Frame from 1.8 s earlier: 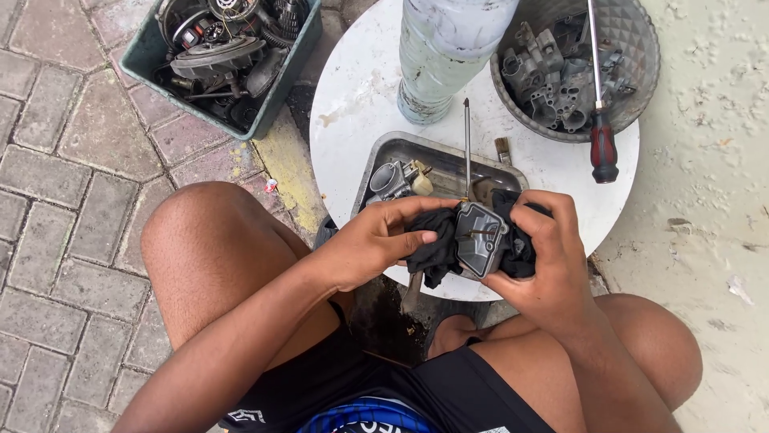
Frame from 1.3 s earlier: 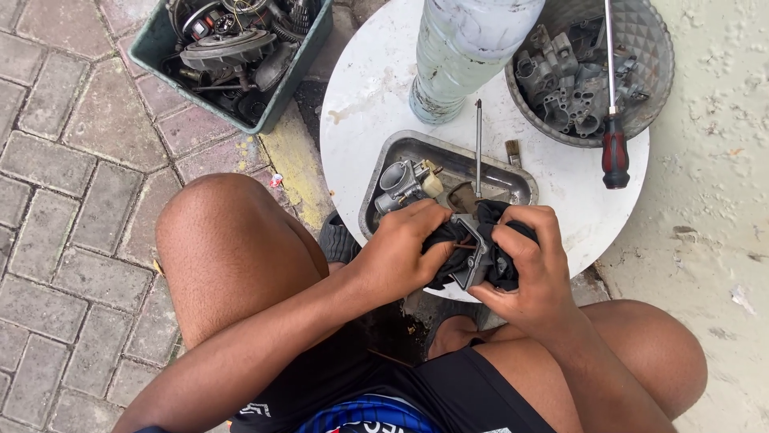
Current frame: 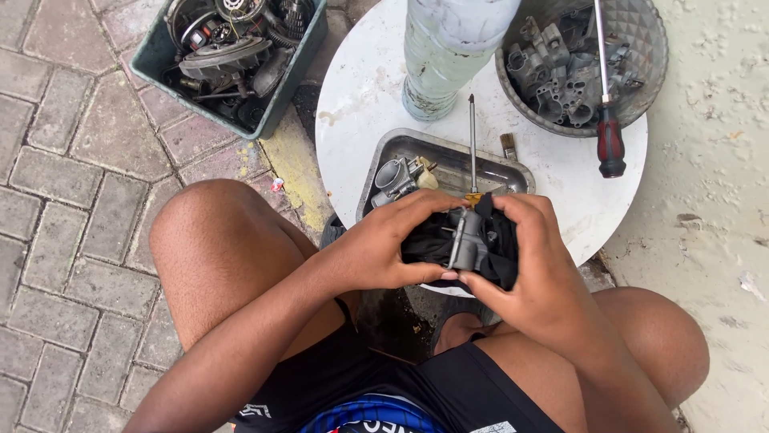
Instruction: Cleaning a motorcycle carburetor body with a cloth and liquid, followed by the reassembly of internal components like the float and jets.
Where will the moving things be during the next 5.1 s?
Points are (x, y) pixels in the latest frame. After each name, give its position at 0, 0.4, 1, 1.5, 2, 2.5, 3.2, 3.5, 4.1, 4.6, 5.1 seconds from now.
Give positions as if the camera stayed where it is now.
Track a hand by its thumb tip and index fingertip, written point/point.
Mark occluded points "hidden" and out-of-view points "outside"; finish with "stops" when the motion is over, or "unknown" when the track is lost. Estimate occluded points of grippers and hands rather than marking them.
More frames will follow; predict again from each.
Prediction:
silver carburetor float bowl: (466, 241) (464, 243) (453, 224) (456, 217) (459, 271) (449, 256) (466, 269) (458, 260) (402, 240) (452, 249) (456, 252)
black cloth rag: (487, 244) (489, 245) (518, 254) (485, 260) (533, 250) (482, 247) (488, 260) (454, 250) (461, 244) (496, 243) (496, 244)
left hand: (448, 271)/(463, 202) (460, 277)/(459, 205) (449, 264)/(452, 187) (446, 261)/(439, 185) (440, 292)/(473, 235) (440, 277)/(465, 225) (425, 232)/(421, 231) (392, 193)/(421, 216) (439, 261)/(455, 223) (426, 243)/(452, 235) (443, 243)/(463, 239)
right hand: (465, 277)/(494, 200) (494, 237)/(491, 208) (545, 253)/(560, 215) (492, 251)/(478, 238) (539, 255)/(579, 216) (441, 286)/(485, 207) (461, 296)/(502, 249) (463, 278)/(486, 255) (461, 244)/(458, 239) (494, 246)/(477, 231) (501, 238)/(479, 232)

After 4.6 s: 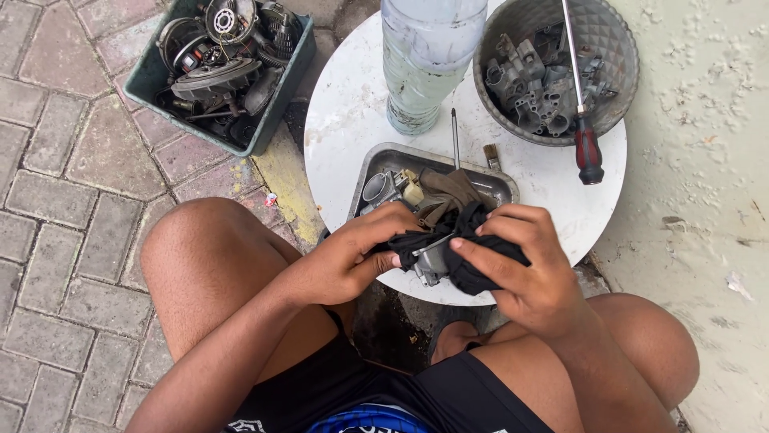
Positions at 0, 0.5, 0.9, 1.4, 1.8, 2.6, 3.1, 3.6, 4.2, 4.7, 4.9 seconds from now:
silver carburetor float bowl: (433, 260) (437, 262) (453, 250) (453, 253) (444, 276) (451, 252) (430, 233) (437, 210) (433, 206) (432, 211) (407, 208)
black cloth rag: (475, 253) (475, 253) (503, 247) (497, 247) (483, 267) (513, 259) (466, 243) (501, 249) (475, 255) (457, 258) (460, 258)
left hand: (408, 254)/(432, 246) (425, 254)/(444, 250) (424, 244)/(446, 241) (429, 245)/(448, 244) (434, 255)/(454, 259) (426, 235)/(446, 235) (417, 216)/(436, 223) (406, 200)/(428, 205) (403, 195)/(423, 202) (406, 194)/(429, 200) (389, 193)/(411, 195)
right hand: (473, 256)/(456, 242) (479, 248)/(458, 242) (506, 234)/(494, 229) (497, 240)/(483, 239) (463, 275)/(465, 241) (553, 233)/(528, 214) (472, 250)/(466, 232) (507, 252)/(538, 235) (473, 261)/(475, 244) (451, 261)/(446, 248) (487, 255)/(486, 238)

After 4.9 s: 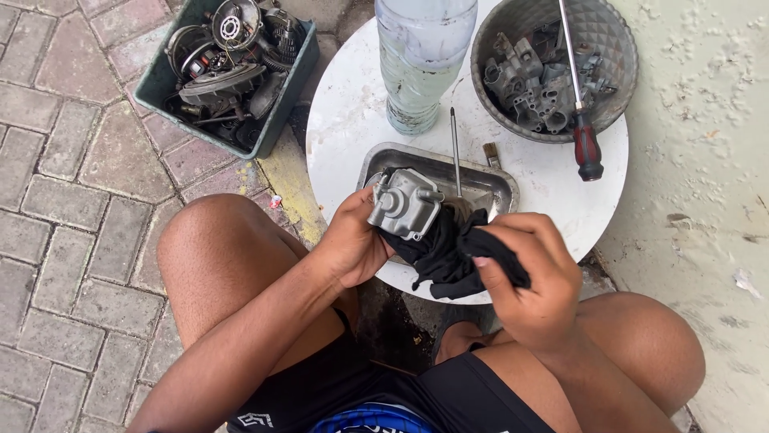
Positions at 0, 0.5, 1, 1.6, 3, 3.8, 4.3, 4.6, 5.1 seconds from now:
silver carburetor float bowl: (405, 204) (423, 203) (423, 234) (422, 248) (497, 224) (470, 263) (492, 282) (484, 282) (458, 242)
black cloth rag: (457, 253) (447, 251) (458, 260) (457, 262) (429, 223) (453, 217) (466, 226) (457, 232) (461, 206)
left hand: (387, 190)/(409, 192) (395, 187)/(418, 189) (402, 196)/(426, 203) (409, 200)/(411, 234) (411, 211)/(432, 194) (445, 243)/(438, 229) (446, 270)/(452, 272) (442, 237)/(448, 239) (472, 278)/(471, 203)
right hand: (481, 247)/(480, 231) (433, 253)/(429, 244) (448, 273)/(446, 260) (466, 271)/(461, 262) (519, 251)/(494, 188) (473, 294)/(466, 230) (489, 315)/(478, 255) (480, 322)/(469, 255) (447, 271)/(465, 216)

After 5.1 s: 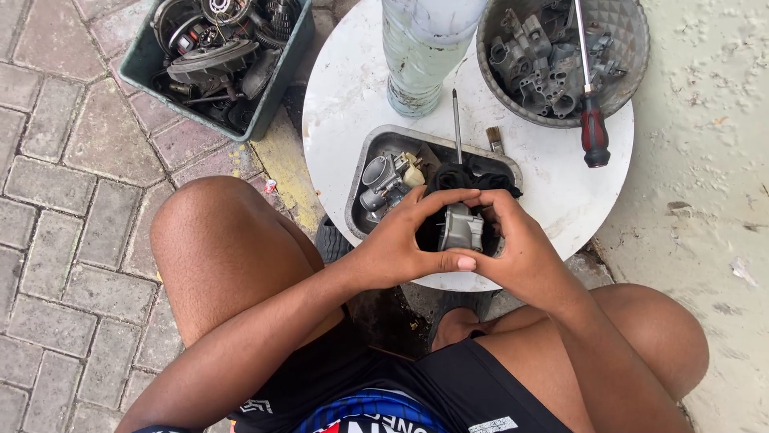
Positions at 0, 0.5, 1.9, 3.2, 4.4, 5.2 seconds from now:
silver carburetor float bowl: (461, 230) (432, 204) (461, 197) (459, 193) (477, 192) (456, 195)
black cloth rag: (466, 192) (469, 222) (570, 193) stops
yellow and black handled screwdriver: (459, 156) (459, 156) (459, 156) (531, 186) (521, 166) (521, 166)
left hand: (477, 267)/(476, 189) (445, 225)/(455, 176) (474, 208)/(463, 163) (468, 216)/(464, 169) (463, 204)/(473, 162) (392, 203)/(382, 159)
right hand: (449, 258)/(469, 202) (458, 238)/(461, 196) (461, 219)/(480, 179) (527, 217)/(542, 204) (475, 219)/(483, 170) (458, 217)/(465, 172)

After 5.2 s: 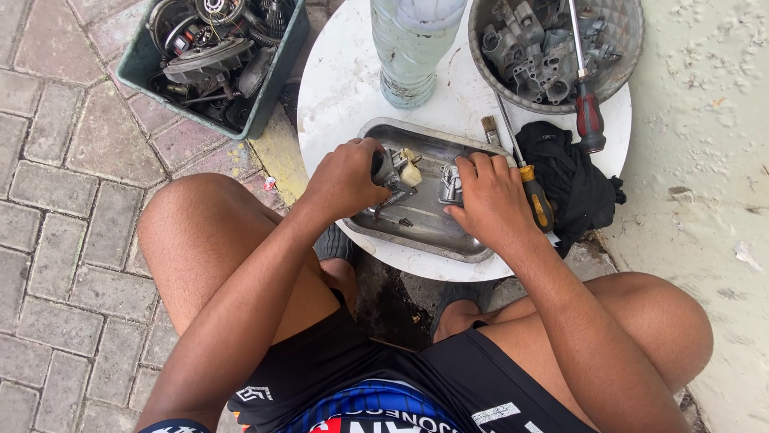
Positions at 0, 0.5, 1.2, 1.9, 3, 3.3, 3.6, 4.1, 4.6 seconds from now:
carburetor body with cream floats: (392, 173) (415, 190) (422, 195) (417, 212) (394, 179) (392, 184) (395, 186) (387, 181) (388, 177)
clear plastic bottle with blue cap: (413, 36) (413, 36) (413, 36) (413, 36) outside outside outside outside (567, 222)
left hand: (387, 194)/(376, 151) (390, 218)/(408, 159) (389, 208)/(402, 172) (421, 227)/(424, 192) (390, 209)/(390, 156) (393, 216)/(392, 161) (397, 219)/(394, 163) (398, 213)/(389, 164) (397, 209)/(389, 161)
right hand: (454, 207)/(460, 162) (427, 218)/(431, 158) (433, 220)/(436, 178) (382, 223)/(409, 176) (400, 74)/outside (375, 62)/(418, 2) (390, 42)/outside outside (581, 252)/(566, 206)

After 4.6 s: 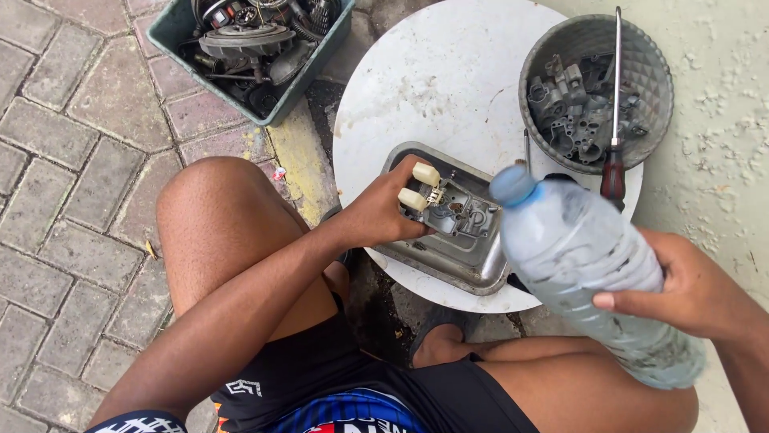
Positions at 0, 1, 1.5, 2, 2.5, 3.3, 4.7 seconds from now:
carburetor body with cream floats: (430, 200) (427, 213) (425, 208) (429, 195) (449, 199) (435, 186) (431, 189)
clear plastic bottle with blue cap: (589, 274) (583, 308) (576, 314) (582, 308) (580, 304) (567, 284) (514, 48)
left hand: (432, 231)/(434, 184) (435, 217)/(427, 191) (452, 196)/(410, 170) (449, 203)/(420, 171) (439, 223)/(444, 173) (445, 183)/(417, 167) (433, 201)/(424, 172)
right hand: (597, 305)/(586, 259) (574, 321)/(575, 298) (565, 328)/(569, 309) (574, 319)/(583, 303) (569, 315)/(576, 292) (566, 310)/(571, 274) (484, 58)/(544, 18)

